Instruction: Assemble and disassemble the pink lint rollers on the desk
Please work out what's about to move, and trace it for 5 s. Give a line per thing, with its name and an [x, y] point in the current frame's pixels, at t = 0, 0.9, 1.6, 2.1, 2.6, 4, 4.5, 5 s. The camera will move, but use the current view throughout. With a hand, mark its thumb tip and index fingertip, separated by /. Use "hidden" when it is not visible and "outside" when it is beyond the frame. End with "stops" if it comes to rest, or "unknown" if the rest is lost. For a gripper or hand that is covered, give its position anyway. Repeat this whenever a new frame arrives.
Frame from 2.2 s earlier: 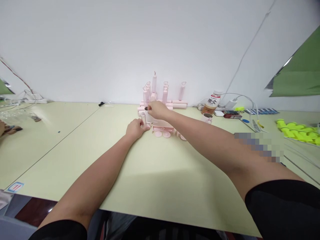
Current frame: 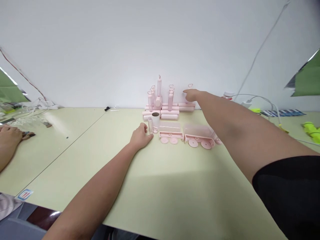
white lint roll: hidden [240, 120] [234, 131] [224, 134] [189, 147] [210, 175] [189, 147] [199, 154]
pink roller frame: [186, 107] [269, 119] [261, 132] [248, 134] [211, 149] [239, 189] [229, 180] [234, 196]
translucent roller cover: hidden [209, 134] [212, 147] [208, 142] [225, 147] stops
clear pink roller handle: [190, 97] [303, 112] [266, 127] [252, 130] [215, 154] hidden hidden [226, 185]
pink hanging loop cap: [190, 86] outside hidden hidden hidden hidden hidden hidden
left hand: [152, 135]/[146, 131] [212, 152]/[200, 134] [201, 154]/[194, 143] [199, 146]/[194, 135] [203, 157]/[196, 142] [214, 186]/[213, 175] [201, 155]/[193, 146] [207, 166]/[206, 147]
right hand: [183, 100]/[183, 93] [289, 119]/[300, 109] [272, 123]/[278, 117] [258, 125]/[260, 120] [222, 158]/[215, 153] [231, 185]/[238, 192] [221, 191]/[217, 185] [221, 180]/[225, 183]

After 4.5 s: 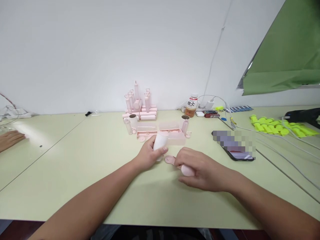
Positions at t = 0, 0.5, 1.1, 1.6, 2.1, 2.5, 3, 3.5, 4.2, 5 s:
white lint roll: [160, 143] [166, 148] [169, 159] [161, 141] [165, 138] [164, 138] [158, 136] [157, 136] [158, 136] [178, 150]
pink roller frame: [178, 164] [175, 174] [178, 176] stops
round pink end cap: hidden [177, 142] [180, 157] [184, 147] [175, 162] [174, 163] [186, 148] [183, 153] [180, 159] [180, 156]
round pink end cap: hidden hidden hidden hidden [171, 156] [172, 160] [191, 151] hidden hidden hidden
left hand: [168, 148]/[165, 142] [171, 157]/[172, 141] [170, 168]/[179, 154] [165, 143]/[165, 133] [167, 138]/[167, 133] [168, 139]/[164, 135] [163, 137]/[157, 129] [164, 138]/[156, 129] [165, 140]/[157, 130] [184, 161]/[177, 144]
right hand: [181, 176]/[177, 171] [179, 166]/[183, 168] [183, 160]/[176, 154] [186, 142]/[181, 138] [171, 153]/[166, 155] [170, 153]/[166, 153] [183, 145]/[183, 142] [190, 140]/[187, 142] [186, 159]/[184, 158] [181, 154]/[178, 139]

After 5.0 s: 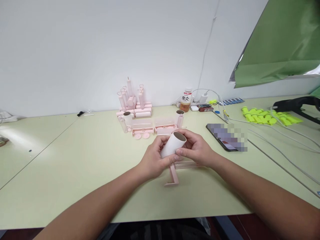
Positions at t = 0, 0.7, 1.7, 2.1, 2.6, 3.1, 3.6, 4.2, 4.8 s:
white lint roll: [173, 145] [189, 130] stops
pink roller frame: [174, 173] [174, 173] [167, 171] [173, 174] [182, 168] [190, 173] [189, 168] [186, 167] [191, 179]
clear pink roller handle: [187, 165] [187, 165] [179, 164] [178, 166] hidden hidden hidden hidden hidden
left hand: [180, 156]/[173, 139] [184, 177]/[178, 167] [160, 160]/[171, 158] [170, 174]/[167, 170] [176, 171]/[168, 165] [178, 177]/[167, 168] [178, 176]/[170, 164] [179, 182]/[168, 169] [185, 181]/[188, 189]
right hand: [177, 149]/[173, 135] [188, 128]/[191, 119] [177, 159]/[173, 154] [180, 172]/[176, 170] [185, 171]/[184, 173] [190, 176]/[192, 178] [190, 173]/[190, 179] [189, 175]/[187, 179] [192, 180]/[190, 179]

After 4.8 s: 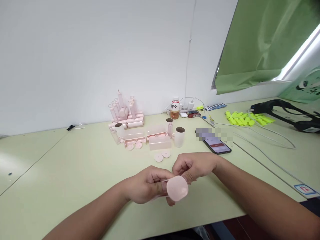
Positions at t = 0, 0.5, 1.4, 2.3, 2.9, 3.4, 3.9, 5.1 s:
pink roller frame: [175, 188] [145, 140] [161, 155] [166, 154] [166, 152] [167, 157] [161, 156] [160, 154]
clear pink roller handle: hidden [169, 171] [160, 193] [158, 191] [156, 190] [157, 189] [158, 188] [159, 164]
round pink end cap: [166, 154] [166, 154] [166, 154] [166, 154] [166, 154] hidden hidden [159, 159]
round pink end cap: [158, 157] [158, 157] [157, 166] [156, 166] [155, 166] [154, 166] [154, 165] hidden
left hand: [176, 190]/[180, 198] [149, 143]/[148, 146] [154, 156]/[152, 160] [154, 165]/[160, 164] [156, 163]/[160, 161] [154, 167]/[167, 161] [151, 171]/[153, 165] [149, 165]/[152, 162]
right hand: [184, 188]/[184, 188] [170, 175]/[173, 174] [163, 200]/[163, 188] [160, 197]/[159, 184] [159, 198]/[158, 183] [160, 196]/[158, 182] [160, 196]/[158, 181] [168, 165]/[164, 162]

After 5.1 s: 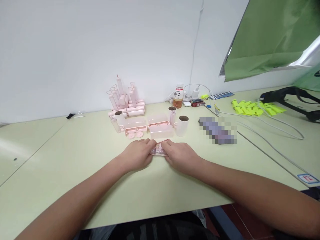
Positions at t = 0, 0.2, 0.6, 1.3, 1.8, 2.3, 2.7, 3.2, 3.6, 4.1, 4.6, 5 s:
pink roller frame: [161, 143] [158, 146] [162, 142] [165, 136] stops
clear pink roller handle: [160, 153] [160, 152] [164, 150] [168, 144] [173, 139] [181, 139] [181, 138] stops
round pink end cap: [159, 148] [160, 149] [164, 145] [167, 143] stops
left hand: [149, 154]/[152, 151] [155, 155]/[154, 152] [157, 148]/[157, 147] [156, 141]/[156, 141] [157, 132]/[158, 129] [171, 120]/[173, 111] [173, 119]/[169, 114] [171, 109]/[166, 101] [161, 116]/[158, 111] [156, 117]/[157, 112] [163, 131]/[158, 128] [162, 134]/[157, 128]
right hand: [169, 153]/[165, 151] [169, 152]/[166, 151] [172, 151]/[169, 150] [171, 149]/[173, 149] [180, 144]/[184, 143] [191, 145]/[192, 144] [188, 144]/[189, 143] [185, 142]/[187, 141] [183, 140]/[180, 138] [182, 140]/[177, 139] [185, 142]/[180, 142] [184, 143]/[180, 142]

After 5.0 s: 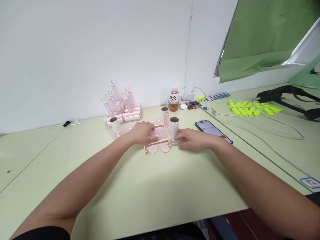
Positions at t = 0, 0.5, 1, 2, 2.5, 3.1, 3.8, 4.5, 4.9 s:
clear pink roller handle: [177, 141] [177, 140] [181, 141] [183, 141] [176, 146] [165, 152] [158, 163] [144, 160] [152, 144]
pink hanging loop cap: hidden hidden hidden hidden hidden hidden hidden [165, 163] [172, 151]
left hand: [159, 138]/[153, 132] [159, 135]/[154, 130] [138, 132]/[138, 122] [137, 129]/[139, 124] [147, 149]/[144, 140] [158, 160]/[158, 143] [161, 171]/[156, 169] [152, 170]/[149, 158] [143, 152]/[132, 157]

